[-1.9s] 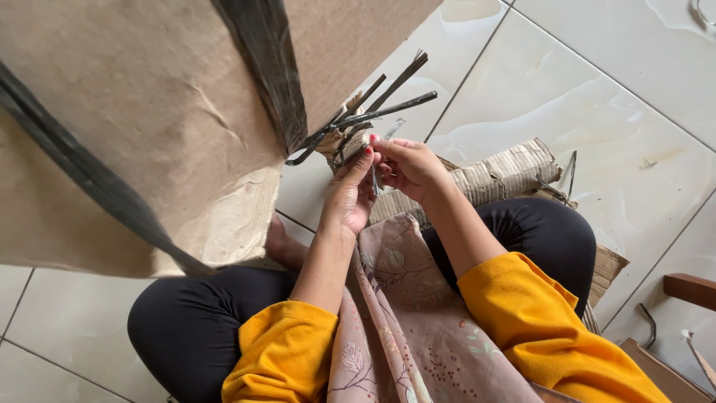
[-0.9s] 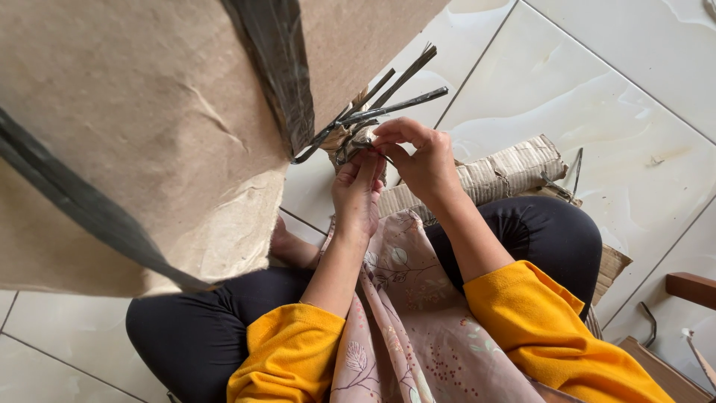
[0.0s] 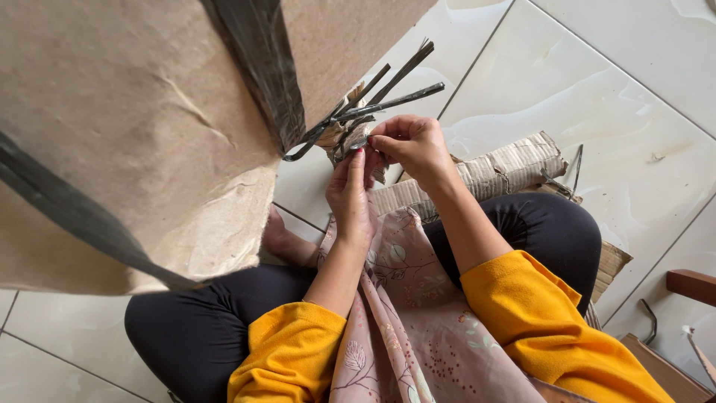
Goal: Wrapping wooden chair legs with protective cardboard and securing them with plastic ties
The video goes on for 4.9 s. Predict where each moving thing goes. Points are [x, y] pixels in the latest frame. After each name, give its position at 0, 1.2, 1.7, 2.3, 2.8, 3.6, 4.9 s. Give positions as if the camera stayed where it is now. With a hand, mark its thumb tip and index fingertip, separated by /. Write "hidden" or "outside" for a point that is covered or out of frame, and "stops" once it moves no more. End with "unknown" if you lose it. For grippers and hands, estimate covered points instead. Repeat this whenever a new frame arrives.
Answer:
black plastic tie: [365, 143] [373, 139] [369, 137] [383, 108] stops
black plastic tie: [576, 174] [576, 174] [576, 174] [576, 174] [567, 207] [606, 191] [358, 132]
left hand: [362, 153]/[360, 151] [367, 149]/[366, 148] [356, 153]/[357, 151] [397, 201]/[395, 186] [569, 264]/[582, 258] [598, 267]/[606, 256] [361, 164]/[329, 117]
right hand: [371, 143]/[375, 133] [384, 135]/[385, 127] [372, 117]/[376, 113] [483, 149]/[477, 135] [591, 244]/[590, 238] [597, 235]/[591, 235] [356, 157]/[380, 139]

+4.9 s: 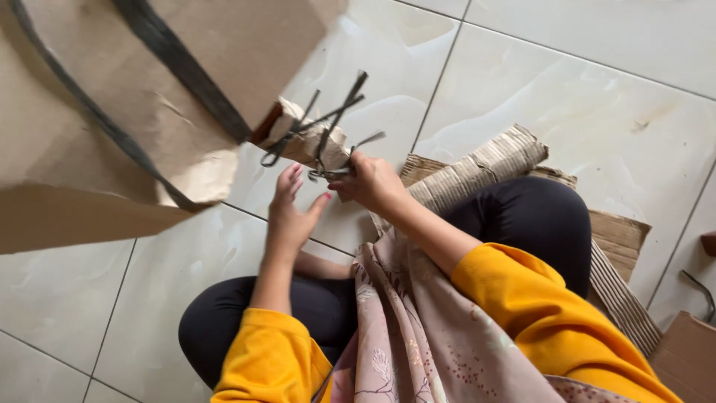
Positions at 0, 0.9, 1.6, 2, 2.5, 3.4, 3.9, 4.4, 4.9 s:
black plastic tie: [331, 174] [368, 167] [365, 142] [376, 142] [401, 125] [375, 139] [355, 140] [304, 178] [297, 172]
left hand: [329, 196]/[296, 165] [301, 194]/[279, 182] [303, 212]/[287, 203] [326, 222]/[305, 219] [322, 221]/[301, 221] [310, 178]/[295, 178] [291, 167]/[286, 168] [288, 177]/[289, 178] [280, 168]/[280, 169]
right hand: [330, 193]/[349, 175] [384, 177]/[384, 162] [357, 153]/[356, 130] [388, 153]/[388, 150] [409, 160]/[424, 138] [389, 144]/[389, 135] [363, 140]/[360, 138] [357, 136]/[358, 103] [364, 139]/[380, 119]

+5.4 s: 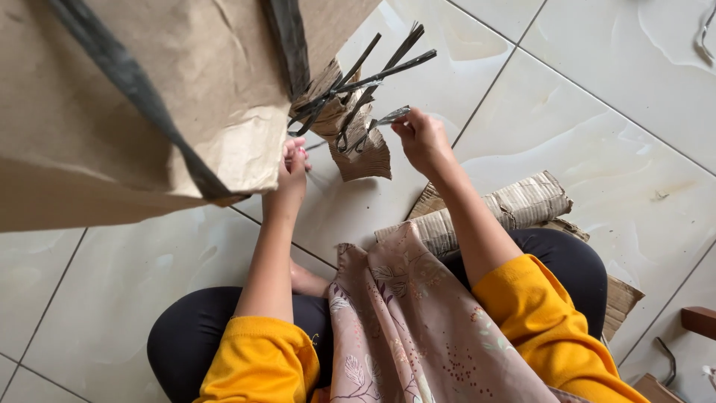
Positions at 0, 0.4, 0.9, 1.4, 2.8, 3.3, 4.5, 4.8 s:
black plastic tie: [318, 146] [336, 173] [355, 180] [368, 183] [362, 183] [351, 184] [347, 193] [372, 149]
left hand: [298, 152]/[302, 144] [339, 190]/[346, 192] [357, 182]/[360, 189] [360, 190]/[359, 192] [360, 193]/[353, 190] [352, 180]/[352, 182] [337, 169]/[346, 175] [335, 168]/[345, 174]
right hand: [395, 127]/[398, 126] [376, 177]/[390, 153] [390, 160]/[390, 154] [389, 171]/[388, 168] [382, 169]/[382, 163] [358, 182]/[368, 177] [349, 180]/[374, 129] [397, 146]/[397, 147]

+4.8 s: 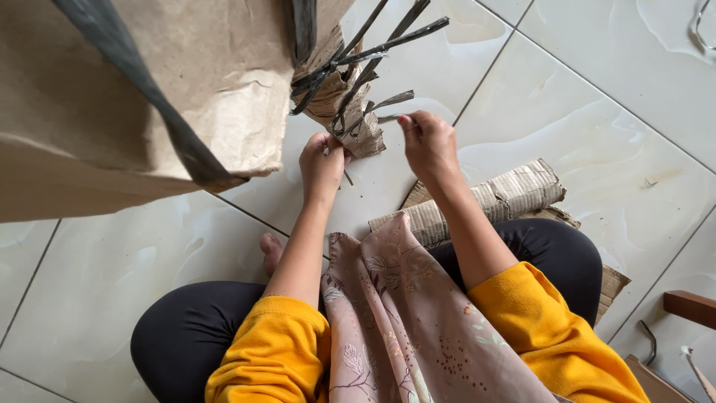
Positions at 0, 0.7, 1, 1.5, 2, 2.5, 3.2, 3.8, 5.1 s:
black plastic tie: [375, 122] [354, 162] [350, 157] [338, 153] [340, 160] [357, 153] [360, 165] [347, 160] [342, 180]
left hand: [334, 141]/[344, 148] [334, 141]/[345, 148] [336, 141]/[346, 142] [340, 161]/[347, 170] [337, 196]/[341, 201] [361, 186]/[356, 195] [356, 172]/[367, 170] [341, 161]/[341, 163] [350, 182]/[341, 182]
right hand: [402, 119]/[401, 121] [359, 182]/[363, 185] [352, 181]/[359, 181] [345, 182]/[356, 186] [348, 173]/[354, 177] [365, 181]/[365, 180] [367, 182]/[376, 160] [358, 162]/[354, 172] [354, 179]/[350, 181]

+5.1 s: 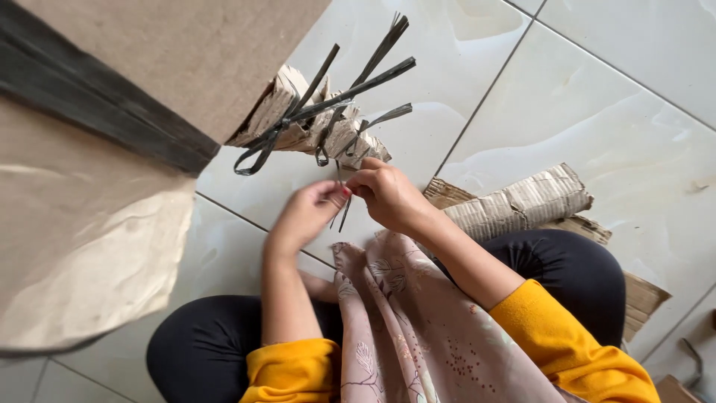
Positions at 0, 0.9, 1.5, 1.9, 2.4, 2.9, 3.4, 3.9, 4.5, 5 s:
black plastic tie: [342, 190] [353, 163] [361, 156] [354, 154] [362, 145] [365, 151] [369, 158] [366, 169] [365, 173] [364, 161]
left hand: [349, 193]/[343, 190] [329, 187]/[340, 205] [346, 191]/[355, 200] [324, 148]/[338, 154] [336, 148]/[332, 152] [356, 159]/[352, 156] stops
right hand: [354, 188]/[351, 190] [391, 131]/[378, 133] [391, 133]/[381, 133] [386, 178]/[372, 186] [419, 146]/[402, 156] [407, 148]/[397, 151] [400, 172]/[393, 173] [373, 195]/[374, 198] [362, 169]/[371, 156] [367, 164]/[367, 157]

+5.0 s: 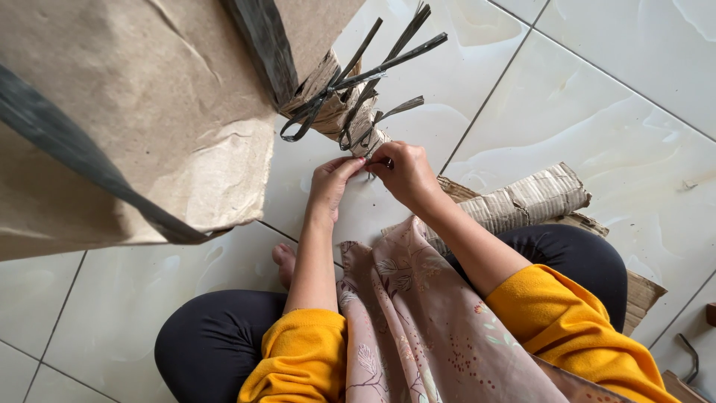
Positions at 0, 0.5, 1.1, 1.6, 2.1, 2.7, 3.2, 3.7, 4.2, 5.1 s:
cardboard-wrapped wooden chair: [157, 106] [157, 106] [157, 106] [157, 106] [157, 106] [157, 106] [157, 106] [157, 106] [4, 5] [34, 7]
left hand: [365, 160]/[362, 159] [366, 162]/[364, 162] [365, 166]/[363, 168] [364, 166]/[367, 159] [353, 168]/[350, 164] [351, 158]/[346, 150] [348, 206]/[338, 184] [336, 226]/[329, 196] [331, 211]/[311, 174] [312, 216]/[323, 190]
right hand: [372, 167]/[372, 161] [374, 167]/[368, 156] [375, 160]/[377, 145] [378, 161]/[375, 145] [376, 180]/[370, 187] [404, 147]/[393, 148] [349, 165]/[393, 73] [330, 177]/[357, 142] [324, 188]/[346, 166] [376, 161]/[391, 132]

